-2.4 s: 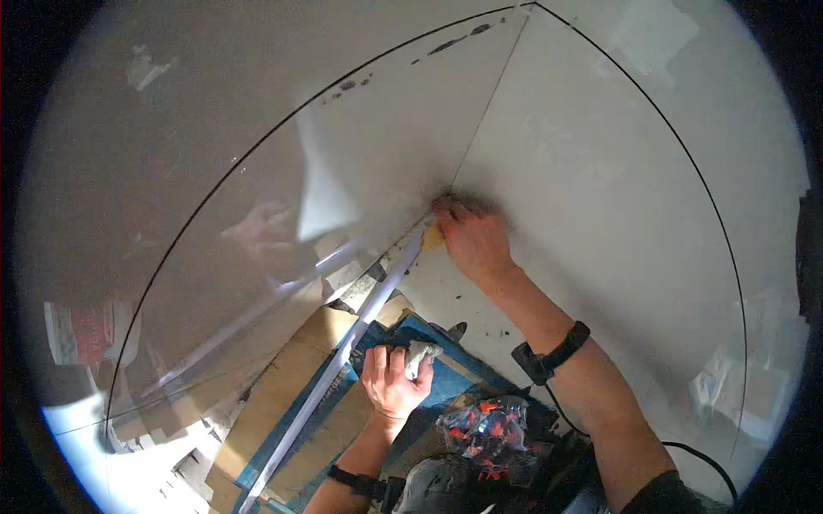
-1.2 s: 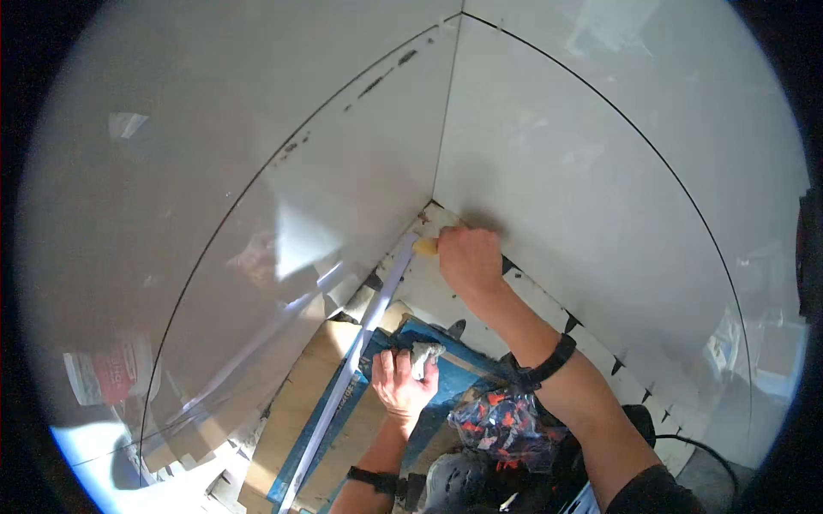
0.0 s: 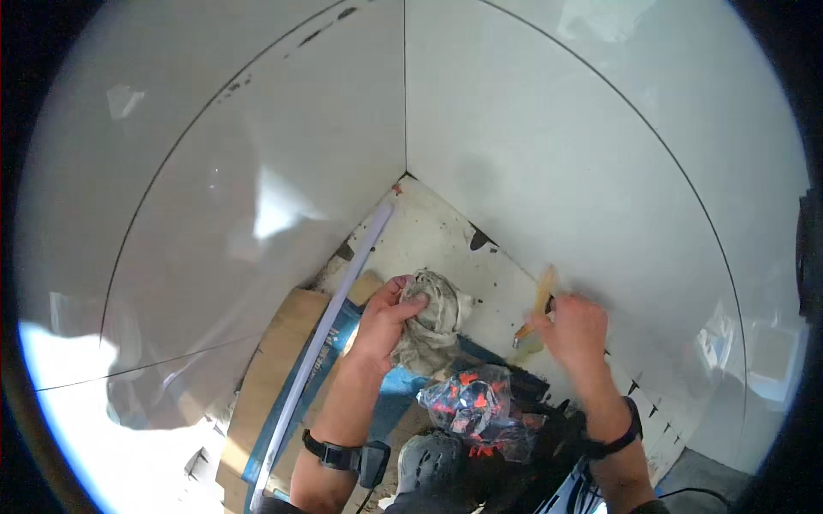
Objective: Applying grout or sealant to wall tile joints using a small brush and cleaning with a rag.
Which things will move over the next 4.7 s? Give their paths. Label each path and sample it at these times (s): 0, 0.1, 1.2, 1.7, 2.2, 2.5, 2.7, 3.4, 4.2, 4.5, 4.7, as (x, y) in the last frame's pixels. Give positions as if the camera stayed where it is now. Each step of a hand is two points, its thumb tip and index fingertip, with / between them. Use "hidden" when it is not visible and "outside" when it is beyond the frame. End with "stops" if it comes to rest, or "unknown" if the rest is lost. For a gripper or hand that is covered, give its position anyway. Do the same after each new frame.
small wooden-handled paint brush: (539, 311) (524, 300) (553, 395) stops
dirty grey rag: (431, 321) (436, 323) (446, 234) (484, 300) (509, 278) (535, 332) (523, 352) (523, 352) (475, 251) (450, 262) (394, 210)
long white measuring tape strip: (319, 338) (319, 338) (319, 338) (319, 338) (319, 338) (319, 338) (318, 350) (294, 510) stops
brown cardboard sheet with blue stripes: (302, 392) (302, 392) (302, 392) (302, 392) (302, 392) (302, 392) (302, 392) (302, 392) (300, 440) (326, 447) (337, 448)
left hand: (424, 297)/(419, 278) (424, 301)/(424, 283) (406, 303)/(399, 296) (395, 306)/(390, 296) (393, 303)/(390, 294) (388, 298)/(381, 285) (360, 300)/(348, 288) (300, 345)/(272, 329) (285, 391)/(276, 384) (360, 448)/(358, 431) (378, 464)/(374, 448)
right hand: (528, 339)/(549, 328) (513, 317)/(533, 312) (419, 215)/(416, 189) (490, 295)/(493, 267) (467, 266)/(471, 248) (531, 315)/(534, 308) (521, 286)/(525, 282) (351, 287)/(345, 274) (493, 248)/(470, 212) (471, 267)/(455, 235) (412, 213)/(407, 187)

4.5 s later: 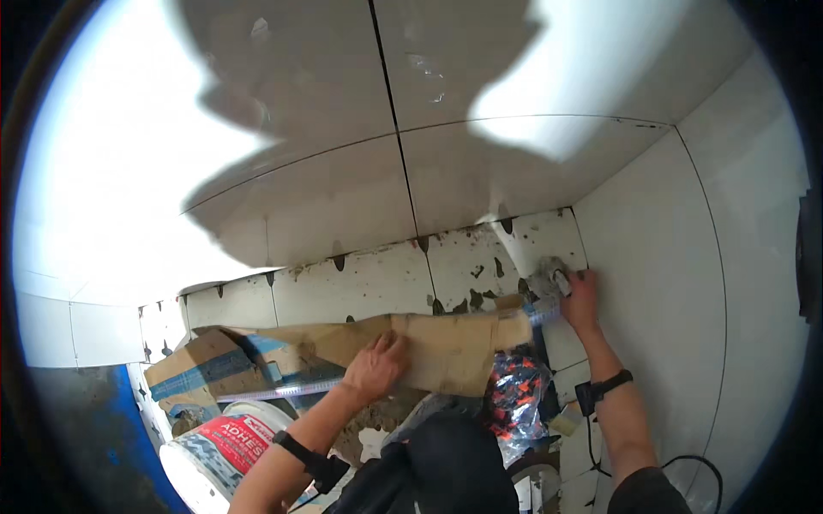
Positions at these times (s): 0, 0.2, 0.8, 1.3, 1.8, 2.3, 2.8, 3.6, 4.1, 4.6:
dirty grey rag: (550, 283) (550, 222) (482, 242) (500, 255) (483, 260) (489, 260) (527, 256) (466, 281) (456, 295) (372, 286)
brown cardboard sheet with blue stripes: (366, 353) (371, 363) (369, 364) (371, 368) (361, 372) (360, 373) (370, 372) (357, 371) (376, 370) (376, 370)
left hand: (394, 372)/(402, 358) (394, 395)/(400, 381) (393, 398)/(400, 382) (391, 397)/(401, 380) (392, 396)/(402, 377) (387, 396)/(396, 381) (385, 396)/(397, 378) (398, 391)/(402, 371) (415, 303)/(411, 282) (414, 298)/(398, 271)
right hand: (562, 295)/(567, 267) (556, 233)/(565, 215) (452, 259)/(449, 242) (465, 253)/(469, 246) (459, 255)/(458, 250) (444, 251)/(445, 247) (517, 239)/(521, 237) (483, 251)/(493, 250) (488, 254)/(479, 254) (432, 298)/(437, 279)

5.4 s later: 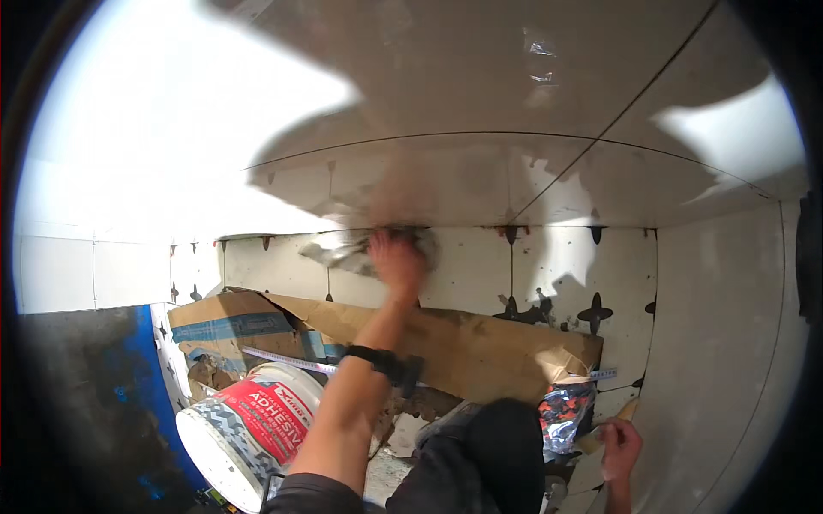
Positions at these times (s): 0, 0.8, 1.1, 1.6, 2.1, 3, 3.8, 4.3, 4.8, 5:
small wooden-handled paint brush: (607, 428) (602, 424) (599, 427) (629, 343) (414, 264) (479, 272) (488, 275) (533, 255) (562, 254) (644, 260)
dirty grey rag: (373, 251) (407, 269) (427, 270) (400, 310) stops
left hand: (407, 245)/(402, 236) (413, 276)/(401, 258) (407, 275)/(397, 260) (407, 331)/(391, 311) (416, 340)/(400, 315) (415, 342)/(397, 315) (413, 343)/(396, 316) (413, 340)/(397, 313) stops
right hand: (608, 427)/(605, 425) (606, 430)/(611, 428) (609, 416)/(614, 426) (630, 361)/(634, 344) (427, 283)/(421, 270) (489, 277)/(490, 267) (469, 293)/(475, 283) (545, 272)/(541, 257) (573, 277)/(570, 263) (616, 276)/(617, 269)

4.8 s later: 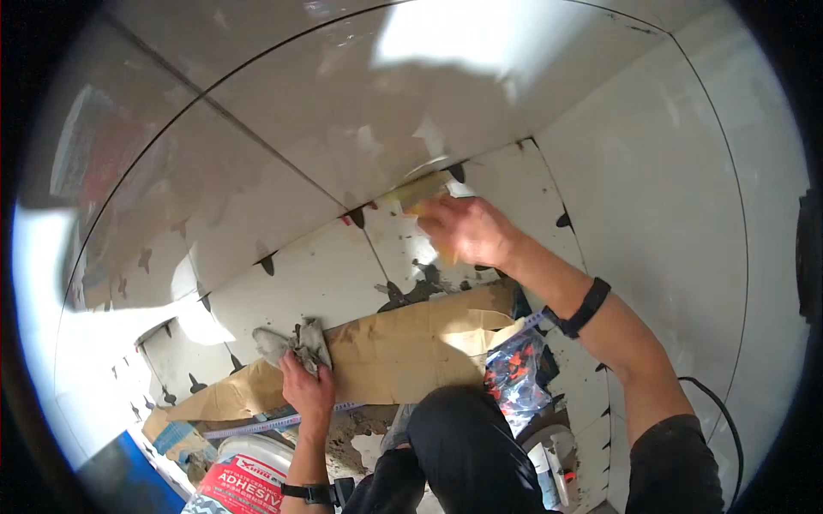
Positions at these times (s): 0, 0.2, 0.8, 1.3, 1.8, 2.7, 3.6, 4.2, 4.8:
small wooden-handled paint brush: (428, 212) (532, 176) (424, 212) (455, 199) (479, 192) (513, 165) (617, 385) (609, 389) (316, 462)
dirty grey rag: (296, 346) (296, 344) (294, 345) (289, 348) (289, 349) (288, 346) (562, 121) (521, 312) outside
left hand: (318, 367)/(291, 349) (319, 364)/(290, 346) (316, 365)/(290, 348) (312, 366)/(287, 350) (314, 367)/(288, 349) (311, 366)/(286, 350) (582, 134)/(554, 126) (545, 282)/(538, 267) outside
right hand: (449, 231)/(439, 218) (504, 207)/(503, 199) (440, 237)/(435, 226) (461, 222)/(455, 208) (488, 216)/(481, 206) (515, 166)/(520, 156) (615, 397)/(619, 387) (608, 394)/(609, 390) (329, 466)/(302, 457)

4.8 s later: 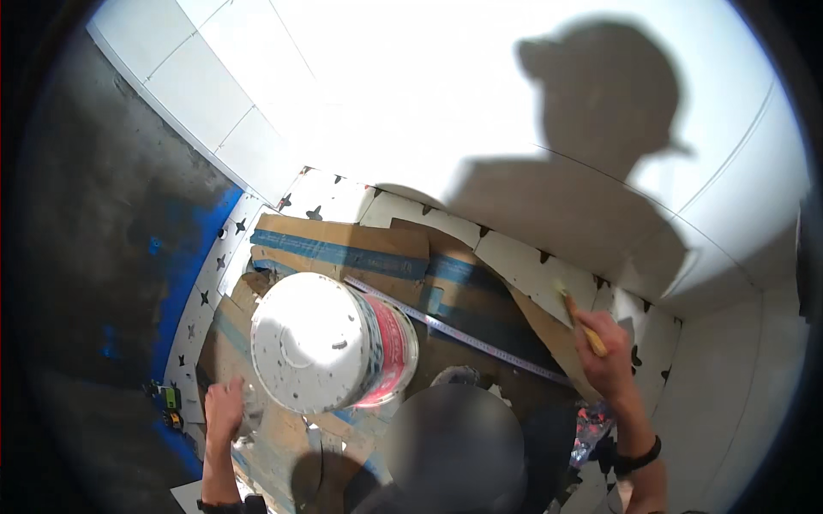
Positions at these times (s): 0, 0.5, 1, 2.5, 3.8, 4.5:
small wooden-handled paint brush: (580, 321) (433, 207) hidden (405, 210) (314, 160) (310, 155)
dirty grey rag: (248, 411) hidden hidden hidden (329, 404) (331, 395)
white adhesive bucket with red label: (332, 343) (333, 361) (278, 398) (239, 384) stops
left hand: (242, 375)/(237, 392) (256, 386)/(260, 389) (226, 460)/(226, 458) (308, 409)/(316, 419) (313, 397)/(322, 405) (314, 388)/(323, 396)
right hand: (579, 330)/(579, 313) (437, 209)/(435, 206) (457, 218)/(460, 217) (404, 209)/(408, 206) (307, 158)/(312, 155) (302, 152)/(307, 150)

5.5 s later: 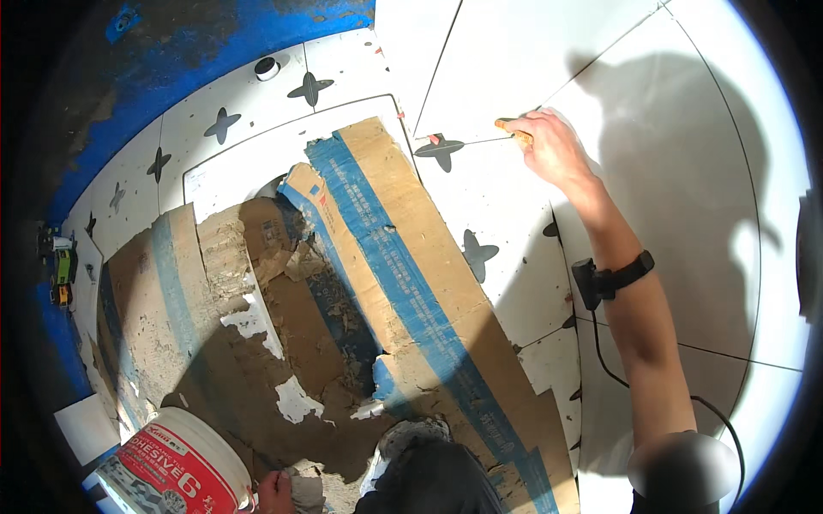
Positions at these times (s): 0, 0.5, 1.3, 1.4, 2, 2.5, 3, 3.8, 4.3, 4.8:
small wooden-handled paint brush: (514, 130) (519, 125) (429, 166) (438, 152) (338, 145) (331, 147) (314, 97) (434, 232) stops
dirty grey rag: (306, 492) (308, 492) (310, 490) (310, 489) (311, 483) (309, 480) (240, 388) (178, 289) (185, 292) (187, 292)
left hand: (285, 474)/(288, 472) (288, 473)/(289, 470) (286, 475)/(292, 483) (286, 472)/(291, 478) (288, 469)/(286, 463) (290, 467)/(294, 464) (220, 358)/(218, 367) (186, 283)/(181, 290) (193, 291)/(185, 298) (196, 288)/(183, 295)
right hand: (526, 136)/(508, 126) (529, 132)/(515, 121) (455, 174)/(426, 159) (456, 172)/(428, 158) (352, 143)/(362, 152) (357, 163)/(363, 163) (326, 116)/(340, 103) (359, 42)/(377, 39) (369, 45)/(366, 55) (352, 48)/(359, 51)

